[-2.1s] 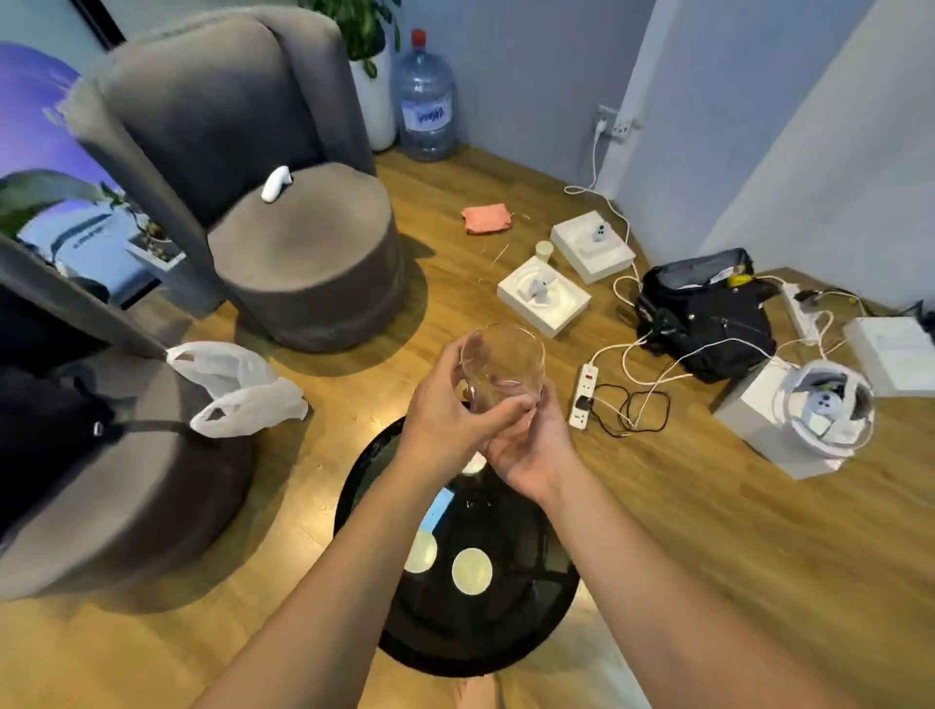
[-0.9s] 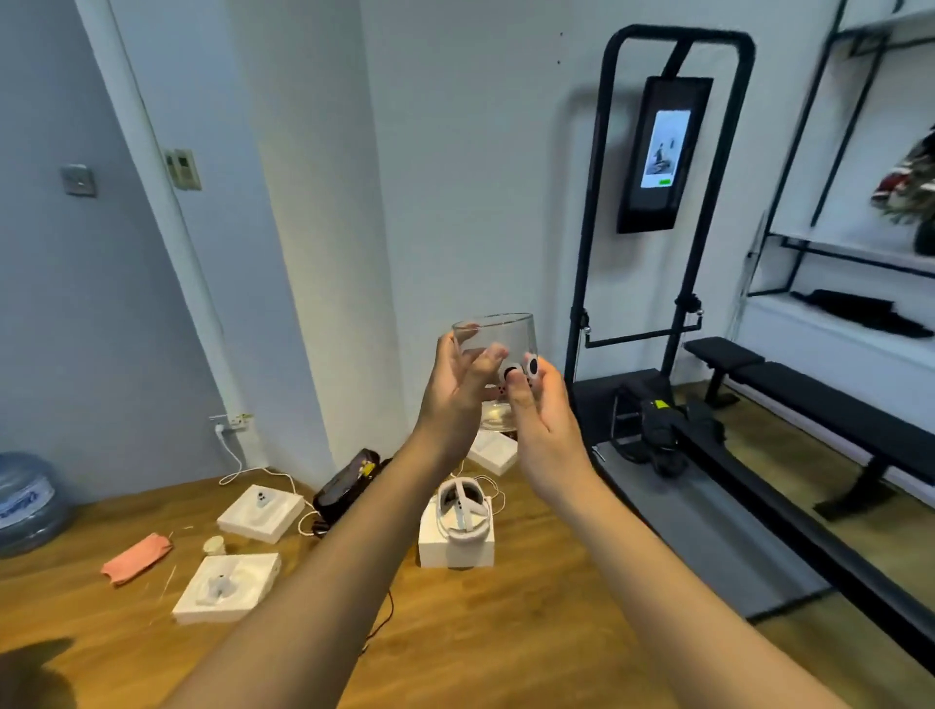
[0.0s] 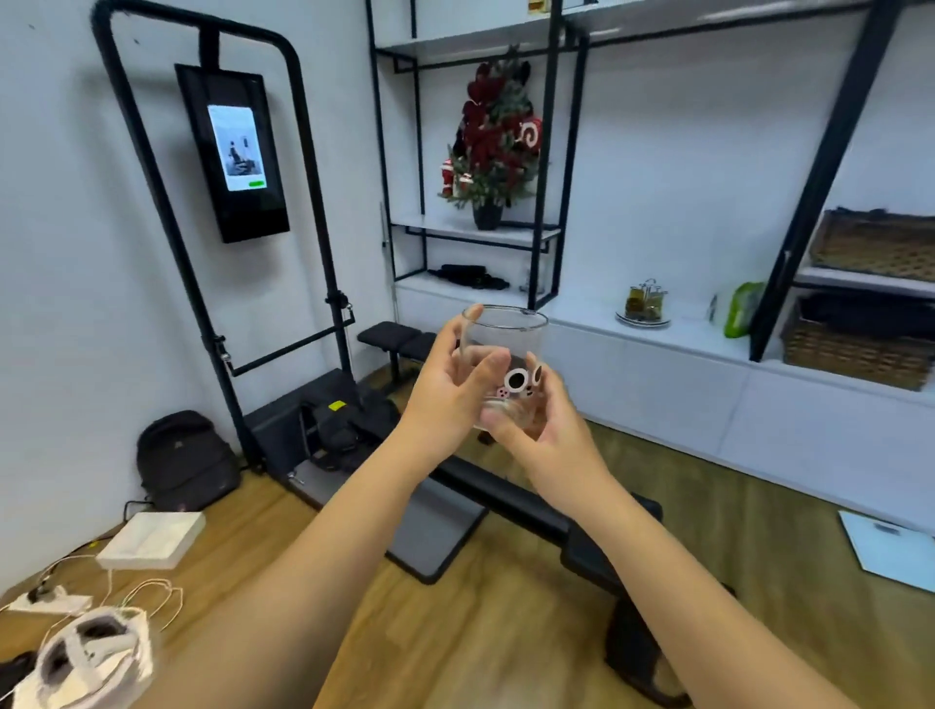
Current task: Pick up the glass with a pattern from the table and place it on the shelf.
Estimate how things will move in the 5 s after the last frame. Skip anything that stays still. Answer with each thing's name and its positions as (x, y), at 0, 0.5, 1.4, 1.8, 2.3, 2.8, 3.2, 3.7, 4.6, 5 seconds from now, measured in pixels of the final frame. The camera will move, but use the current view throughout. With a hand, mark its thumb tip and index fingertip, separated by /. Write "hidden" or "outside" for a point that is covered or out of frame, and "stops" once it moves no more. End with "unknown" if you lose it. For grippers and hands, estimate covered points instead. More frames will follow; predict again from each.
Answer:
clear glass with cartoon face pattern: (503, 365) (698, 296) (929, 278) (895, 272) (810, 246) (749, 239) (723, 232) (701, 247) (665, 283) (663, 292)
left hand: (512, 347)/(489, 306) (709, 287)/(682, 265) outside/(891, 261) (887, 267)/(866, 259) (803, 243)/(785, 247) (747, 234)/(731, 237) (716, 239)/(717, 225) (694, 255)/(693, 238) (663, 281)/(664, 277) (658, 293)/(659, 287)
right hand: (487, 410)/(520, 349) (699, 323)/(710, 294) outside (905, 281)/(901, 265) (807, 257)/(819, 240) (747, 248)/(751, 239) (721, 238)/(727, 231) (696, 249)/(702, 238) (664, 284)/(664, 279) (658, 292)/(660, 285)

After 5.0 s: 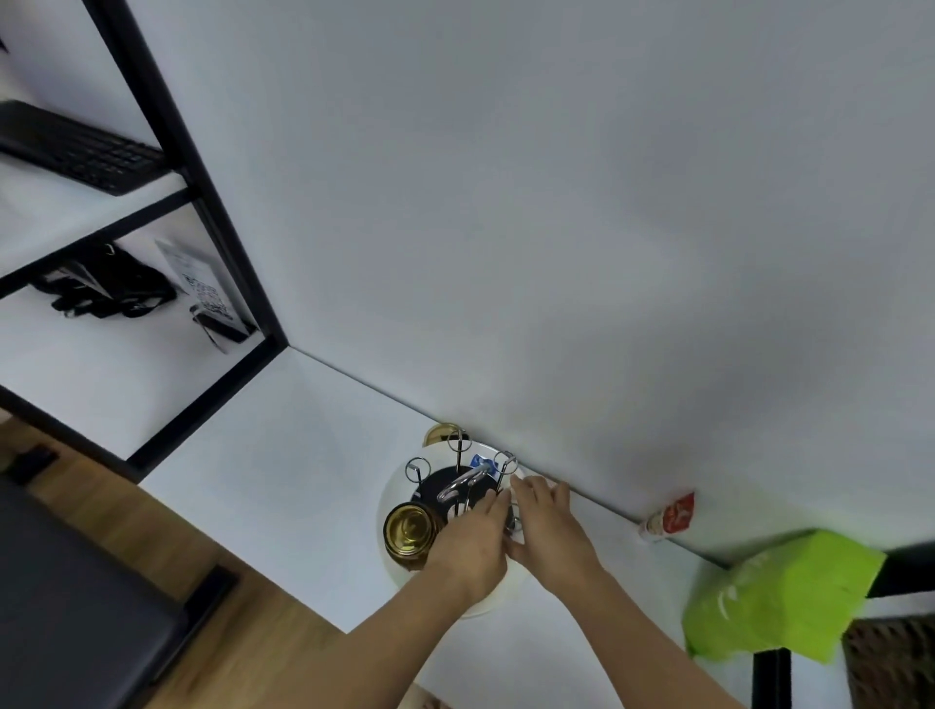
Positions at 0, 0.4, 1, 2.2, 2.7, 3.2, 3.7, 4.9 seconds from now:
left hand: (491, 539)/(508, 482) (490, 534)/(509, 481) (525, 380)/(535, 353) unknown
right hand: (493, 529)/(514, 469) (499, 530)/(512, 469) (534, 424)/(546, 364) unknown

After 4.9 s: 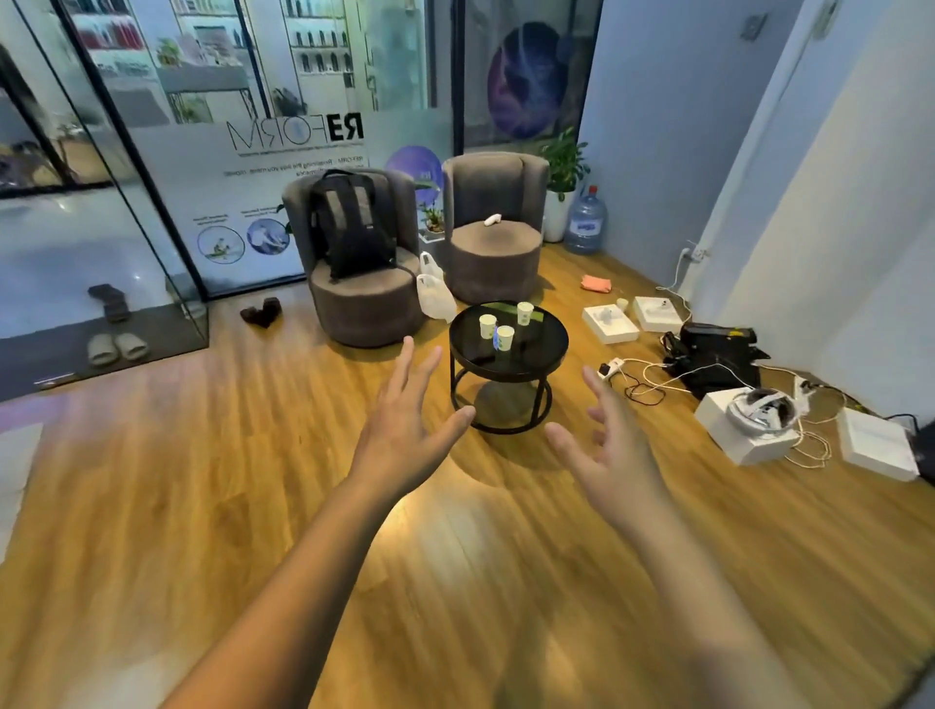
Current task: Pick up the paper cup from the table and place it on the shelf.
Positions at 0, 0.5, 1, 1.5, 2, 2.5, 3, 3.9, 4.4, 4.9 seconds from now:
white paper cup with green print: (504, 338) (504, 338) (504, 338) (504, 338) (505, 339) (530, 276) (600, 116) (670, 49) (696, 62) (804, 90)
left hand: (472, 401)/(438, 339) (493, 312)/(475, 282) (504, 303)/(493, 284) (503, 333)/(494, 322) (506, 344)/(500, 335) (528, 284)/(526, 276) (595, 131)/(597, 114) (667, 65)/(657, 31) (690, 95)/(682, 41) (767, 132)/(799, 53)
right hand: (547, 418)/(584, 358) (528, 309)/(551, 284) (515, 297)/(527, 282) (506, 325)/(519, 317) (502, 345)/(515, 334) (523, 278)/(535, 274) (588, 117)/(610, 105) (660, 51)/(690, 31) (686, 65)/(724, 44) (778, 114)/(873, 75)

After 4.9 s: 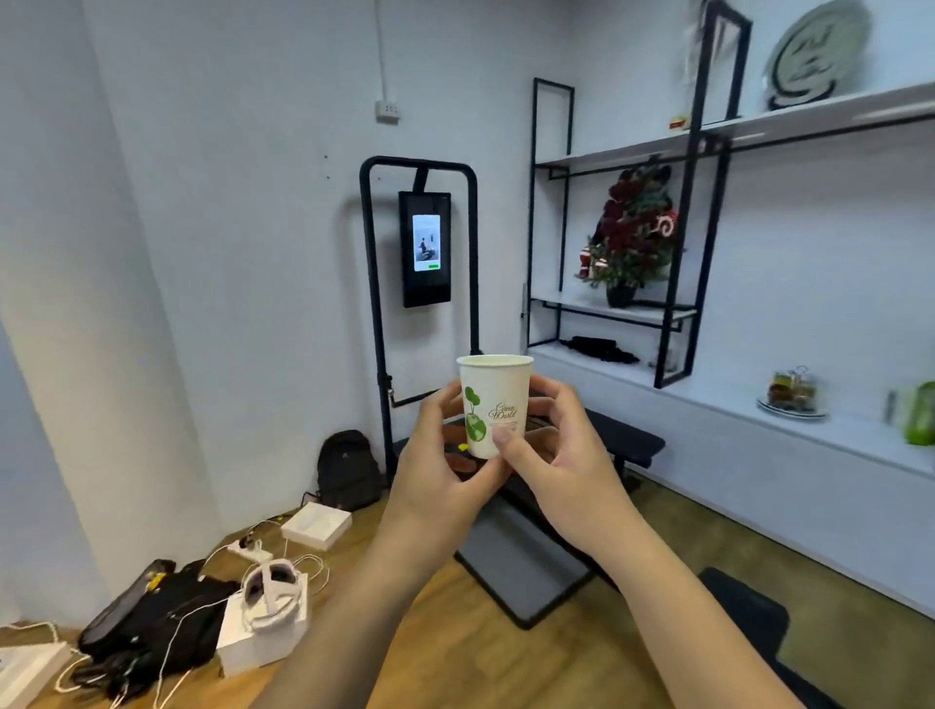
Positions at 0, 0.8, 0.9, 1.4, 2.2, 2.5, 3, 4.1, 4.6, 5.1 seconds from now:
white paper cup with green print: (495, 403) outside outside outside outside outside (896, 301) (788, 346) (782, 359) (782, 364)
left hand: (501, 445)/(460, 380) outside outside outside outside outside (872, 324)/(868, 316) (782, 355)/(783, 355) (783, 367)/(778, 369) (782, 372)/(779, 373)
right hand: (479, 427)/(503, 373) outside outside outside outside outside (887, 320)/(895, 308) (786, 358)/(782, 355) (781, 369)/(780, 366) (782, 375)/(783, 374)

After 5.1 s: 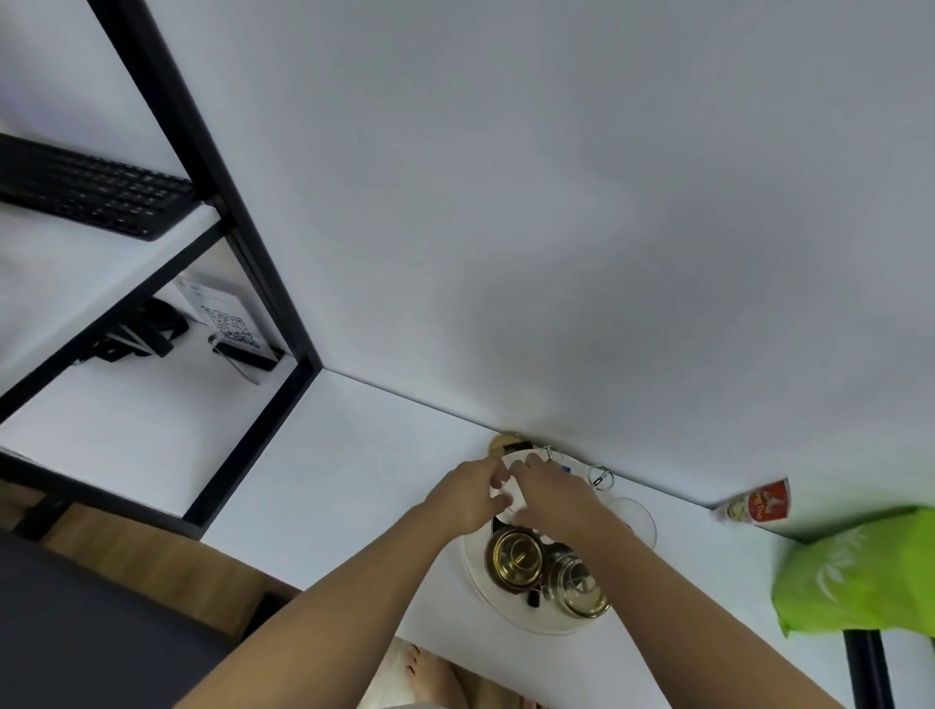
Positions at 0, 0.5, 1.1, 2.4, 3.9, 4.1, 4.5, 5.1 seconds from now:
white paper cup with green print: (510, 493) (529, 517) hidden hidden hidden hidden hidden hidden
left hand: (510, 495)/(504, 479) (488, 363)/(486, 339) unknown
right hand: (512, 510)/(514, 472) (505, 404)/(504, 361) unknown

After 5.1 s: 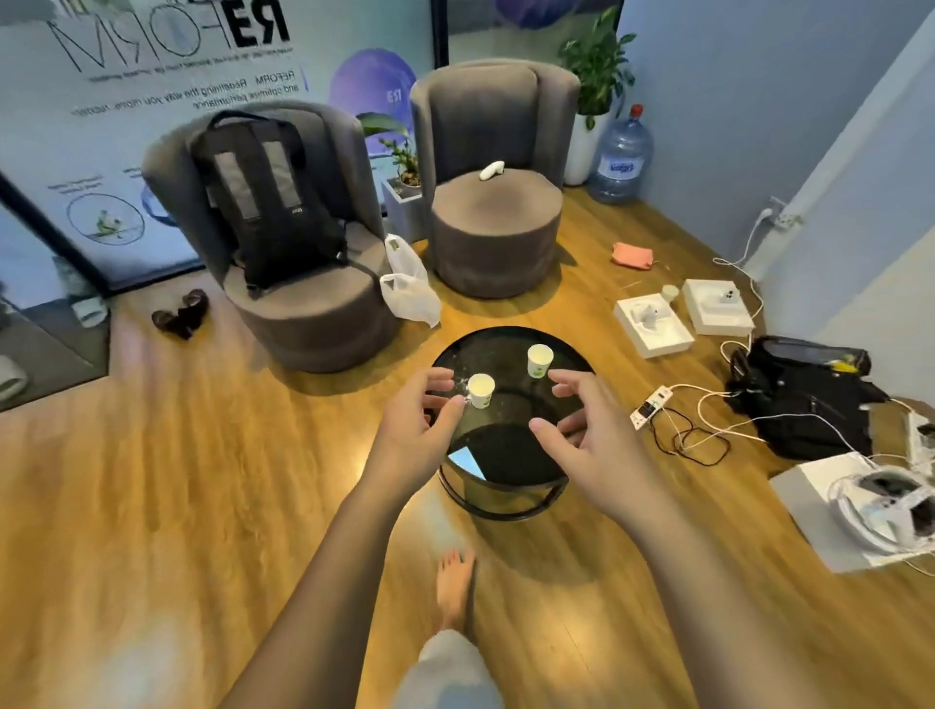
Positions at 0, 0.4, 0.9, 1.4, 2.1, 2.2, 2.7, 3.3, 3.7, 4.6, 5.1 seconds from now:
white paper cup with green print: (479, 390) (479, 390) (479, 390) (488, 367) (710, 74) (807, 1) outside hidden hidden hidden hidden
left hand: (459, 398)/(456, 379) (461, 344)/(456, 328) (468, 397)/(466, 371) (484, 377)/(483, 361) (683, 116)/(695, 70) (768, 49)/outside outside unknown
right hand: (537, 426)/(552, 377) (487, 351)/(497, 322) (479, 390)/(493, 364) (482, 376)/(493, 353) (673, 91)/(723, 56) (764, 19)/outside outside unknown

